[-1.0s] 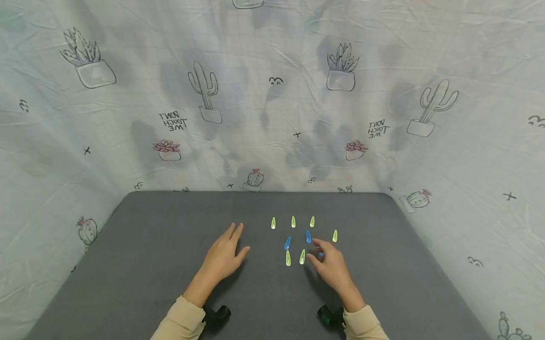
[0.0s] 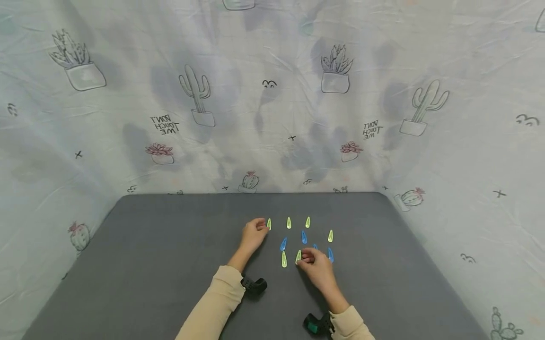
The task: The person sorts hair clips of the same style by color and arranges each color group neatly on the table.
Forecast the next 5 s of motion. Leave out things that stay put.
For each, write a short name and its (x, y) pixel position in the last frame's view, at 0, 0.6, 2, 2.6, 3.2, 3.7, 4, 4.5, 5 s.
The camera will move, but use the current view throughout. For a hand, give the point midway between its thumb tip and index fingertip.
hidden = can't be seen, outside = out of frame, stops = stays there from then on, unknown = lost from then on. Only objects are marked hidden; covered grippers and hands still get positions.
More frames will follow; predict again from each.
green snap hair clip: (269, 224) (269, 223) (259, 230) (243, 233) (239, 237) stops
green snap hair clip: (298, 257) (298, 255) (298, 257) (298, 257) (299, 258) (299, 257) (297, 257) (295, 255) (282, 249)
left hand: (264, 225) (267, 223) (256, 228) (239, 232) (235, 236) stops
right hand: (297, 259) (295, 258) (296, 260) (296, 260) (297, 261) (297, 260) (296, 259) (294, 254) (281, 249)

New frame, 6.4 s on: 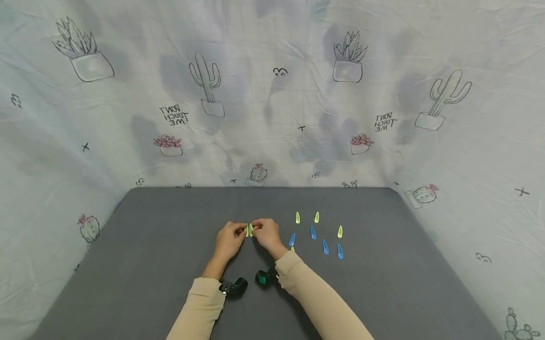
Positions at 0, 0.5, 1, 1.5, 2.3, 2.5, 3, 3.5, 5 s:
green snap hair clip: (293, 250) (293, 250) (293, 250) (293, 250) (293, 250) (293, 250) (293, 250) (294, 250) (283, 242)
right hand: (249, 229) (249, 229) (252, 228) (269, 232) (292, 251) (293, 254) (291, 253) (290, 254) (280, 241)

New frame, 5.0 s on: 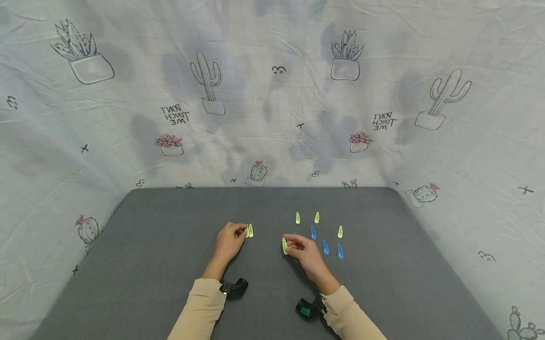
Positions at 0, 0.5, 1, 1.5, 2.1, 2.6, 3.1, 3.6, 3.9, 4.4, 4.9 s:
green snap hair clip: (284, 246) (266, 236) (258, 232) stops
right hand: (282, 245) (264, 235) (254, 230) (251, 228) (253, 228) (255, 228) (266, 231) (299, 232) (318, 227) (340, 223) (342, 227)

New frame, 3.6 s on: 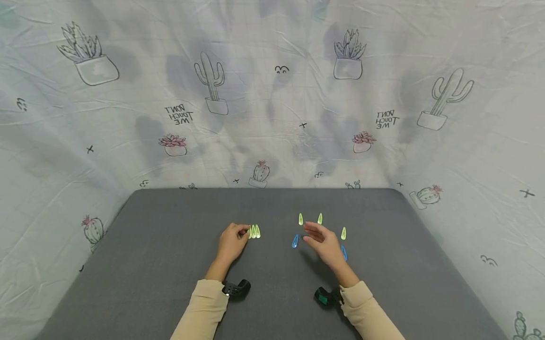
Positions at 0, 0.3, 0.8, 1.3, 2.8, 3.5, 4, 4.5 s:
green snap hair clip: (343, 233) (343, 233) (343, 233) (343, 233) (343, 228) (333, 226) (313, 227) (291, 229)
right hand: (303, 232) (322, 228) (343, 223) (345, 227) (343, 228) (331, 224) (311, 227) (289, 228)

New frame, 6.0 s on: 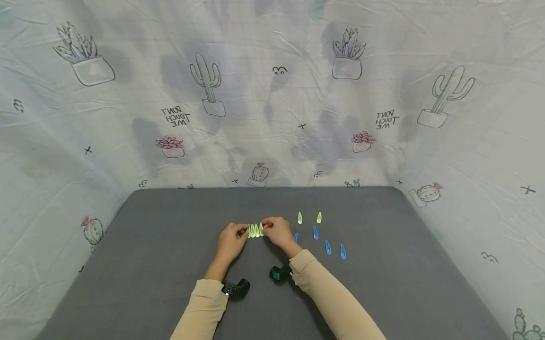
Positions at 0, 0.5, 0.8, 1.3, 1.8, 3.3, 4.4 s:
right hand: (259, 228) (258, 228) (260, 227) (272, 223) (297, 219) (318, 217) (317, 218)

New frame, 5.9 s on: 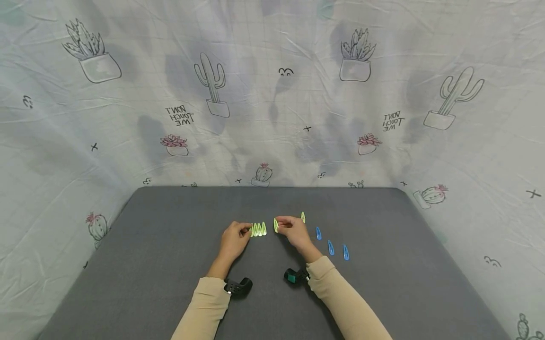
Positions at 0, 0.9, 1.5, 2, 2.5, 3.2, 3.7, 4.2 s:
right hand: (274, 225) (266, 227) (266, 228) (267, 224) (281, 220) (303, 217) stops

